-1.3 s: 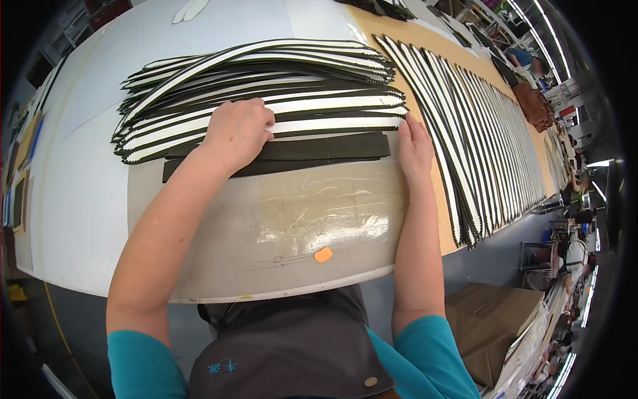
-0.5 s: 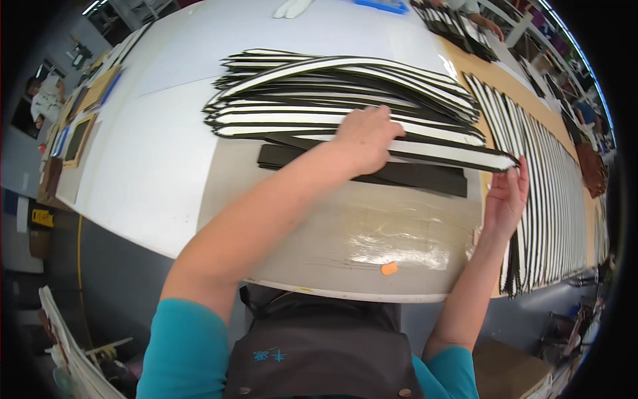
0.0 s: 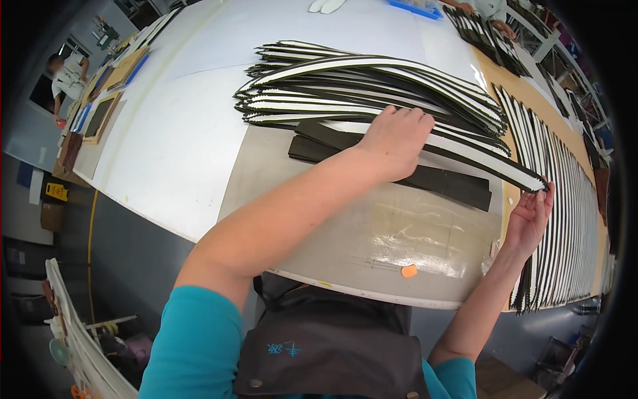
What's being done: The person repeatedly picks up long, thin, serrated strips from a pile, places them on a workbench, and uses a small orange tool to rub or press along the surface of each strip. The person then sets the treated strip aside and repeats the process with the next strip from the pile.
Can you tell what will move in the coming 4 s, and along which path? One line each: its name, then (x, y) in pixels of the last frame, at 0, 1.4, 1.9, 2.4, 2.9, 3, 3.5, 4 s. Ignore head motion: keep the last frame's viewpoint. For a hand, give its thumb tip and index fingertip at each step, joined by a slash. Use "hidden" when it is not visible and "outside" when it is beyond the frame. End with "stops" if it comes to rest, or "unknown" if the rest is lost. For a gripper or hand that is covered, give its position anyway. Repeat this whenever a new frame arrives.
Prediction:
black and white serrated strip: (434, 143) (359, 217) (359, 217) (359, 217) (359, 217) (359, 217) (362, 217) (371, 215)
stack of plain black strips: (399, 172) (394, 171) (391, 172) (427, 74) (409, 56) (409, 54) (394, 49) (394, 49)
left hand: (404, 146)/(422, 129) (354, 184)/(368, 143) (317, 171)/(336, 147) (341, 59)/(364, 43) (355, 50)/(362, 36) (355, 45)/(361, 30) (298, 221)/(313, 199) (329, 212)/(342, 200)
right hand: (540, 196)/(548, 181) (449, 199)/(446, 166) (458, 197)/(450, 176) (489, 110)/(482, 90) (452, 77)/(453, 58) (453, 71)/(454, 52) (478, 225)/(479, 214) (450, 268)/(468, 245)

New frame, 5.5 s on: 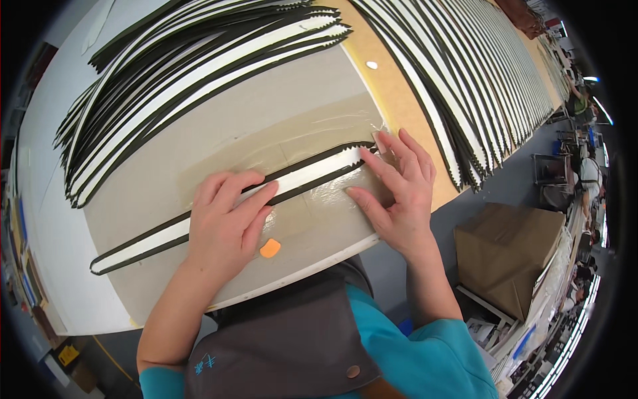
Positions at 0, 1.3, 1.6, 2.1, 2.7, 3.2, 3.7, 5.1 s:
black and white serrated strip: (237, 206) (238, 207) (237, 207) (224, 204) (220, 198) (223, 202) (203, 204) (192, 221)
left hand: (262, 209)/(272, 188) (261, 210)/(285, 187) (262, 212)/(287, 186) (268, 207)/(292, 183) (274, 200)/(298, 176) (291, 199)/(286, 169) (281, 195)/(273, 166) (224, 231)/(239, 209)
right hand: (353, 192)/(364, 154) (360, 189)/(371, 148) (362, 188)/(372, 149) (365, 167)/(375, 134) (320, 163)/(323, 154) (314, 167)/(313, 161) (332, 199)/(299, 171) (312, 213)/(290, 186)

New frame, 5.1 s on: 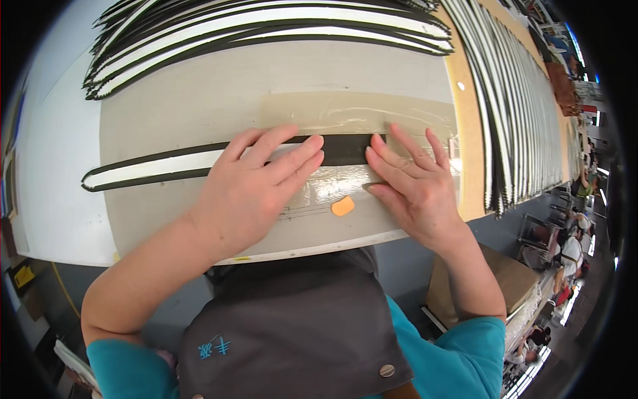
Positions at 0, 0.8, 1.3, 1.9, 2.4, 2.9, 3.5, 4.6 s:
black and white serrated strip: (234, 156) (238, 156) (236, 155) (230, 154) (228, 160) (224, 166) (242, 159) (220, 161)
left hand: (283, 176)/(312, 157) (289, 179)/(307, 156) (317, 162)/(326, 134) (323, 161)/(328, 134) (327, 161)/(327, 158) (311, 177)/(324, 164) (305, 168)/(322, 151) (267, 174)/(289, 157)
right hand: (376, 187)/(369, 154) (369, 175)/(363, 148) (348, 162)/(352, 135) (353, 156)/(360, 130) (349, 159)/(353, 152) (371, 179)/(371, 160) (373, 176)/(375, 151) (379, 166)/(378, 144)

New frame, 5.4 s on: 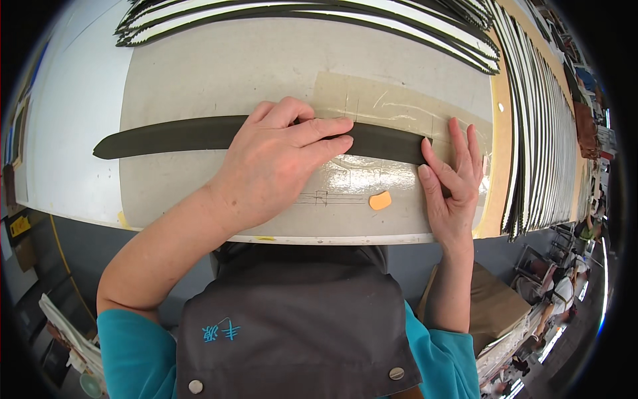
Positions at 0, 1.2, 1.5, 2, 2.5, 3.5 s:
black and white serrated strip: (261, 133) (235, 132) stops
small orange tool: (380, 200) (370, 122) (370, 125) (378, 144) (364, 156) (366, 129)

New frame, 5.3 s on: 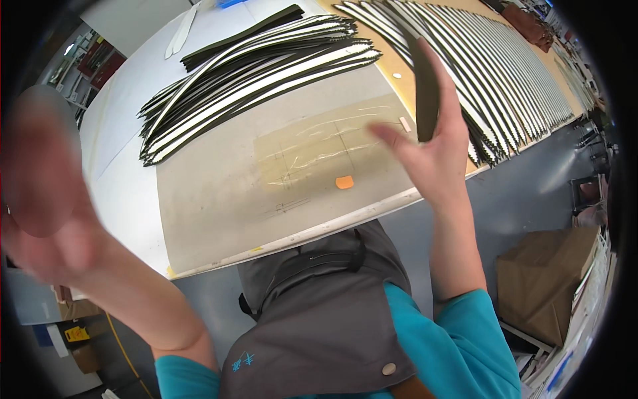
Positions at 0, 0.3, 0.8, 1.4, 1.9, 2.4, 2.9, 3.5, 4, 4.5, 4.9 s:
black and white serrated strip: (425, 85) (256, 175) (247, 171) (245, 167) (255, 166) (262, 172) (278, 174) (297, 169) (293, 170) (293, 173) (291, 179)
right hand: (370, 123)/(410, 47) (371, 144)/(359, 126) (384, 152)/(377, 138) (387, 150)/(379, 136) (386, 148)/(378, 135) (385, 151)/(380, 139) (386, 178)/(388, 144) (385, 179)/(394, 139) (390, 178)/(398, 140) (393, 176)/(399, 140) (397, 174)/(401, 138)

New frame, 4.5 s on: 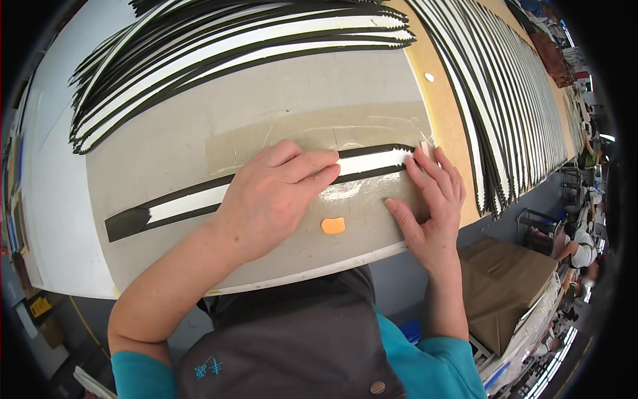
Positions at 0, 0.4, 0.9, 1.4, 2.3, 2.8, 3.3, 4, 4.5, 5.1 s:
black and white serrated strip: (261, 182) (256, 187) (249, 183) (236, 186) (211, 195) (214, 198) (217, 193) (215, 197) (215, 198) (214, 192)
left hand: (307, 190)/(331, 169) (308, 196)/(334, 172) (308, 188)/(337, 168) (312, 186)/(343, 169) (307, 183)/(311, 156) (300, 187)/(308, 159) (270, 202)/(276, 168) (273, 199)/(284, 176) (246, 208)/(257, 189) (271, 207)/(280, 183)
right hand: (388, 202)/(409, 161) (393, 200)/(413, 160) (396, 165)/(405, 139) (357, 167)/(355, 156) (360, 205)/(344, 177) (350, 200)/(336, 173) (348, 193)/(336, 171) (330, 206)/(314, 178) (341, 205)/(325, 180) (371, 190)/(359, 163)

